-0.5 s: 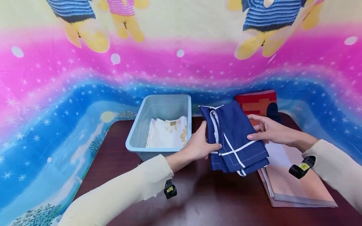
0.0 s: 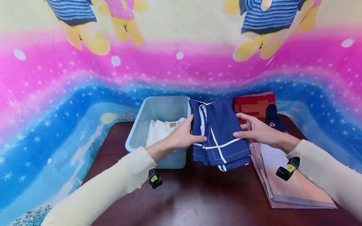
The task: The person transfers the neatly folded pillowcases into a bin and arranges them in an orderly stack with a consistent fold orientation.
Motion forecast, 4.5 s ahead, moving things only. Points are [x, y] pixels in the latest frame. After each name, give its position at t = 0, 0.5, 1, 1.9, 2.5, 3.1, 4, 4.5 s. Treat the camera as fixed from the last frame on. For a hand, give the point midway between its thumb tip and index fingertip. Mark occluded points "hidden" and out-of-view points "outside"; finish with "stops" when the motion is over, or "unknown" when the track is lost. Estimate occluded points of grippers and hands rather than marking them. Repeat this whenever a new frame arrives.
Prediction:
navy pillowcase with white lines: [219, 133] [202, 130] [189, 127] [172, 121] [168, 118] [167, 122] stops
left hand: [202, 124] [191, 121] [176, 118] [160, 112] [157, 110] [157, 117] stops
right hand: [234, 125] [219, 123] [207, 122] [192, 115] [186, 112] [183, 118] [181, 119] [181, 120]

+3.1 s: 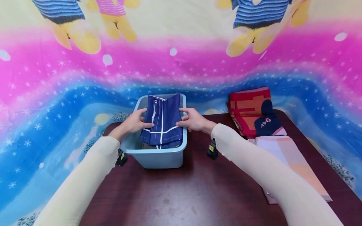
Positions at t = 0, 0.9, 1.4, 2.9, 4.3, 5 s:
navy pillowcase with white lines: [163, 121] [161, 121] [162, 122] [161, 134] stops
left hand: [152, 115] [152, 116] [153, 117] [154, 123] [154, 120] [158, 127]
right hand: [179, 116] [177, 117] [176, 118] [175, 125] [187, 124] [194, 128]

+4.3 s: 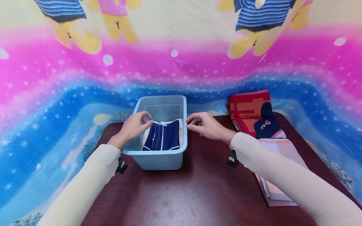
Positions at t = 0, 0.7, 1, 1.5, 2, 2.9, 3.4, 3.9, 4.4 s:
left hand: [154, 121] [159, 128] [161, 132] [167, 137] [171, 138] [199, 152] [212, 162] [217, 168] [214, 168]
right hand: [188, 125] [195, 130] [199, 132] [208, 140] [215, 142] [229, 145] [234, 145] [242, 146] [254, 147]

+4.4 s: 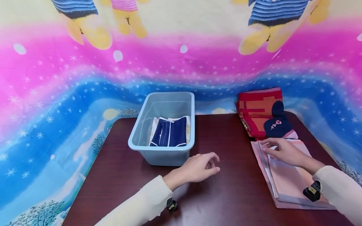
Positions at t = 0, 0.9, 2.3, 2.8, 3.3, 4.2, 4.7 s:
pink and peach plaid pillowcase: [293, 171] [293, 171] hidden [294, 170] [292, 170] [270, 173] [254, 170]
left hand: [222, 167] [221, 165] [218, 165] [217, 165] [217, 165] [217, 168] [214, 164]
right hand: [263, 147] [280, 147] unknown

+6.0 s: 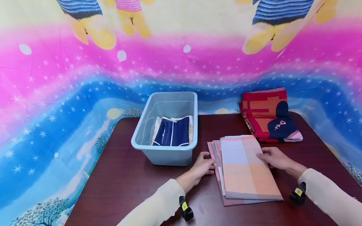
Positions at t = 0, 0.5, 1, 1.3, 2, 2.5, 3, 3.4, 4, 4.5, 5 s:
pink and peach plaid pillowcase: [244, 168] [241, 167] [241, 167] [243, 167] [242, 167] [243, 167] [243, 166] [243, 167] [241, 167] [242, 163] [244, 159]
left hand: [215, 157] [217, 154] [219, 156] [223, 156] [224, 157] [223, 158] [223, 158] [223, 158] [222, 158] [223, 154] [223, 150]
right hand: [259, 155] [255, 156] [258, 153] [259, 154] [259, 156] [260, 156] [260, 156] [260, 156] [258, 155] [261, 150] [262, 144]

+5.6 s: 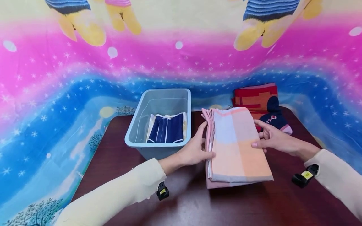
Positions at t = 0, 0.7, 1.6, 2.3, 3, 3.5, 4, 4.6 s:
pink and peach plaid pillowcase: [236, 146] [225, 138] [199, 131] [185, 125] [171, 116] [165, 113] [164, 112] [163, 117]
left hand: [214, 137] [201, 126] [177, 117] [168, 112] [156, 104] [151, 103] [149, 103] [148, 111]
right hand: [254, 130] [246, 122] [220, 116] [208, 112] [194, 105] [188, 101] [184, 101] [181, 107]

